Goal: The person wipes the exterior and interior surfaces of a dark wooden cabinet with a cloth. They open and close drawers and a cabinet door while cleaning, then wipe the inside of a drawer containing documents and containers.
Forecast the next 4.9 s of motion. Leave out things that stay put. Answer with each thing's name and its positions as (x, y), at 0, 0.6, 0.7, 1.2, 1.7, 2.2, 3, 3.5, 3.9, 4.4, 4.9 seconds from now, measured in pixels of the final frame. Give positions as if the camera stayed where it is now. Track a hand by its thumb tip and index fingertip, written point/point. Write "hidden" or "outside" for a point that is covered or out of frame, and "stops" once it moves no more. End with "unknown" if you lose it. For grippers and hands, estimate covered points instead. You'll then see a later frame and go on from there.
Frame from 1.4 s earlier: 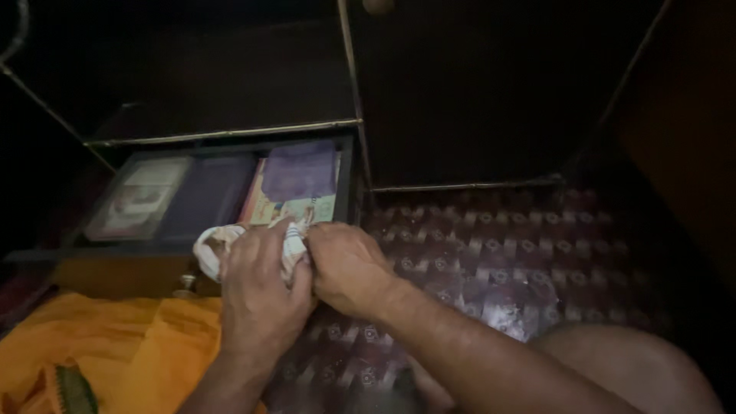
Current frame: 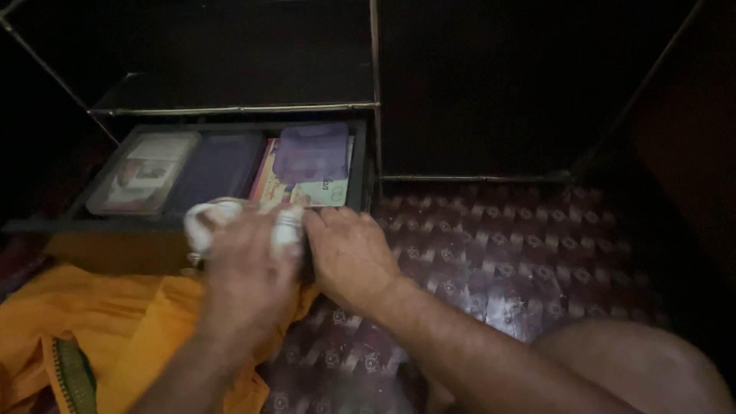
white striped cleaning cloth: (239, 221) (170, 232) (240, 229) (185, 232) (252, 229) (124, 229) (268, 227) (331, 211) (378, 188) (363, 190) (360, 207)
left hand: (282, 245)/(269, 213) (219, 235)/(200, 217) (279, 250)/(265, 217) (225, 241)/(210, 220) (298, 265)/(281, 214) (152, 225)/(141, 221) (307, 237)/(286, 211) (330, 170)/(337, 187) (329, 203)/(321, 195) (329, 221)/(326, 231) (327, 221)/(324, 236)
right hand: (324, 253)/(315, 224) (325, 252)/(315, 225) (324, 253)/(316, 228) (319, 249)/(315, 226) (322, 251)/(319, 233) (327, 252)/(320, 230) (338, 257)/(329, 239) (340, 235)/(359, 179) (390, 194)/(393, 164) (382, 205)/(386, 171) (359, 229)/(362, 200)

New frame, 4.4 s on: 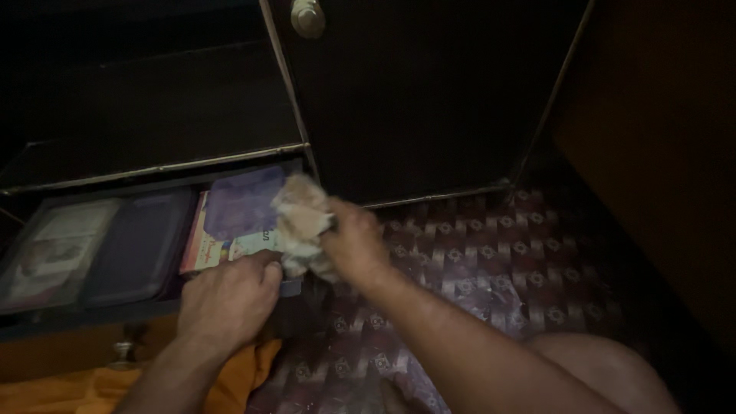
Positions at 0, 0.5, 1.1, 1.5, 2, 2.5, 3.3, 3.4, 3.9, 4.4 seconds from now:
white striped cleaning cloth: (304, 225) (302, 245) (284, 234) (294, 212) (309, 259) (312, 284) (332, 293) (317, 255) (337, 292) (245, 269)
left hand: (269, 266)/(270, 275) (267, 266)/(268, 280) (266, 265)/(265, 276) (267, 265)/(269, 275) (266, 265)/(263, 287) (269, 268)/(262, 295) (266, 267)/(263, 269) (265, 267)/(259, 275) (264, 269)/(259, 274) (229, 272)/(231, 274)
right hand: (324, 238)/(325, 202) (303, 269)/(303, 236) (291, 261)/(293, 228) (300, 244)/(294, 211) (310, 245)/(308, 227) (303, 272)/(298, 260) (321, 264)/(310, 256) (316, 249)/(305, 239) (326, 256)/(323, 254) (264, 308)/(251, 253)

